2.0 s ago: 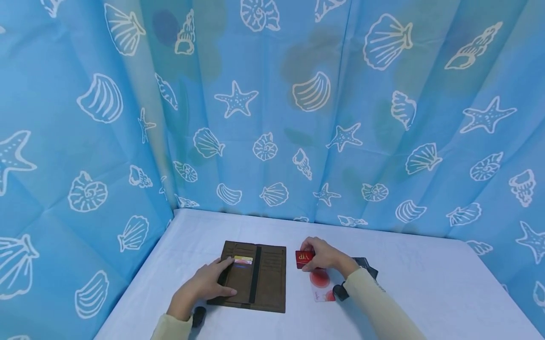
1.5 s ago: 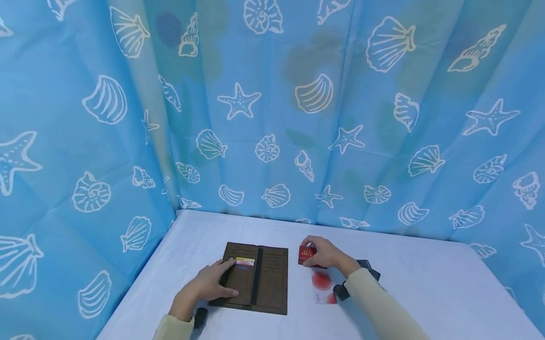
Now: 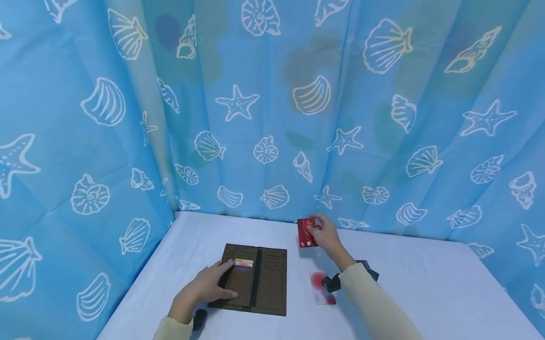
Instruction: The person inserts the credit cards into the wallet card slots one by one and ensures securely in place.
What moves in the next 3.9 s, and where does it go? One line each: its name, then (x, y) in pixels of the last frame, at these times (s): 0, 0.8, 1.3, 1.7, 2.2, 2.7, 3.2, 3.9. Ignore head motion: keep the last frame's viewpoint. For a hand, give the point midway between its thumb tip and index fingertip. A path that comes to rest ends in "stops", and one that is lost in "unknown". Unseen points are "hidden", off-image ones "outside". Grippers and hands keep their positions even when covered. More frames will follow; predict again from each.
red VIP card: (307, 232) (287, 233) (282, 235) (272, 234) (266, 235) (259, 237) (257, 241) (253, 242)
right hand: (311, 219) (294, 220) (289, 221) (280, 222) (274, 223) (268, 225) (266, 228) (263, 231)

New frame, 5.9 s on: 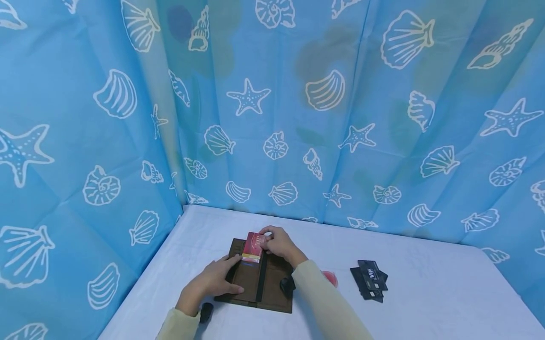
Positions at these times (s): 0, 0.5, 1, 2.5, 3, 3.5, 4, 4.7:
right hand: (264, 236) (262, 242) (261, 244) (262, 248) (262, 249) (262, 249) (262, 250) (277, 238)

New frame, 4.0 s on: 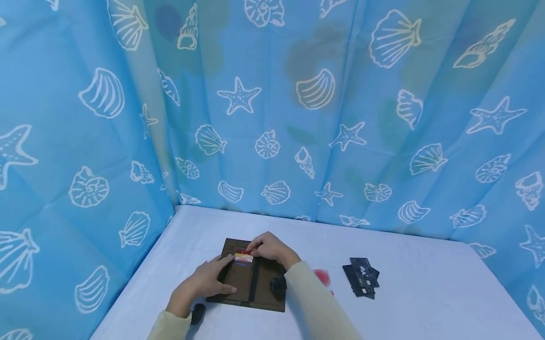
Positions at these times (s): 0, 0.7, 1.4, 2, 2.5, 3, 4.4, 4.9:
right hand: (255, 249) (270, 238) (290, 244) (301, 250) (307, 254) (311, 259) (313, 269) (315, 271)

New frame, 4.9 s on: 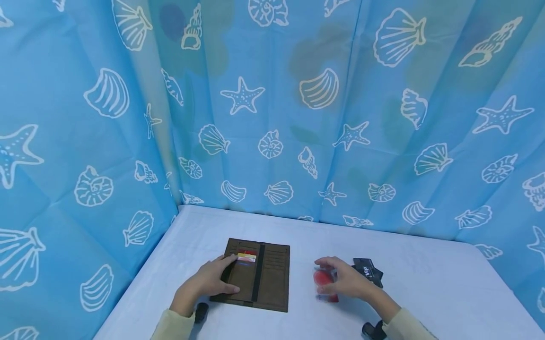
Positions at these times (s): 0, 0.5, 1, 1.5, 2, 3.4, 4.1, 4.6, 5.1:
white card with red circle: (325, 286) (325, 285) (326, 288) (328, 288) (325, 280) (296, 238) (279, 233) (272, 233) (266, 234)
right hand: (318, 272) (321, 277) (322, 281) (322, 278) (319, 269) (297, 227) (283, 220) (275, 220) (271, 221)

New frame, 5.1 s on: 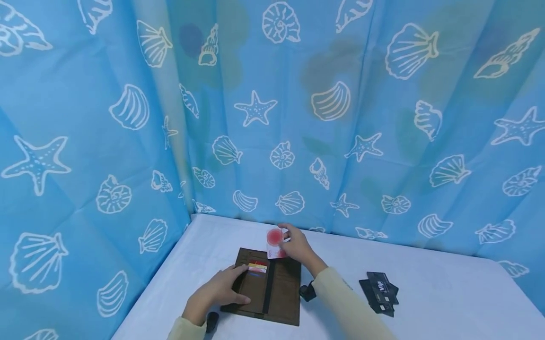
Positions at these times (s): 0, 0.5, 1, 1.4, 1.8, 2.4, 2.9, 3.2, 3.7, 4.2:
white card with red circle: (277, 244) (268, 246) (265, 247) stops
right hand: (282, 231) (274, 235) (272, 237) (271, 238) (272, 238) (272, 239) (273, 241) (272, 240) stops

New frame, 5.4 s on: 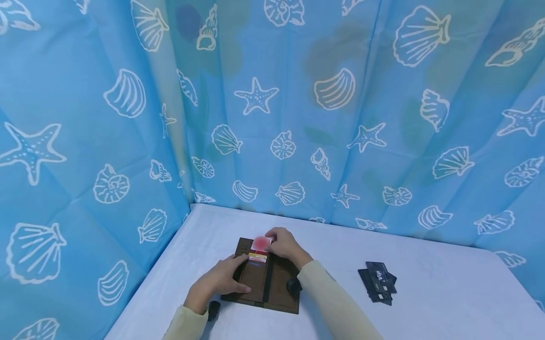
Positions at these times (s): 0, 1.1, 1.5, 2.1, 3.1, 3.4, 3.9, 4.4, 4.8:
right hand: (269, 239) (268, 242) (268, 241) (268, 242) (268, 244) (268, 245) (268, 245) (266, 242) (282, 245)

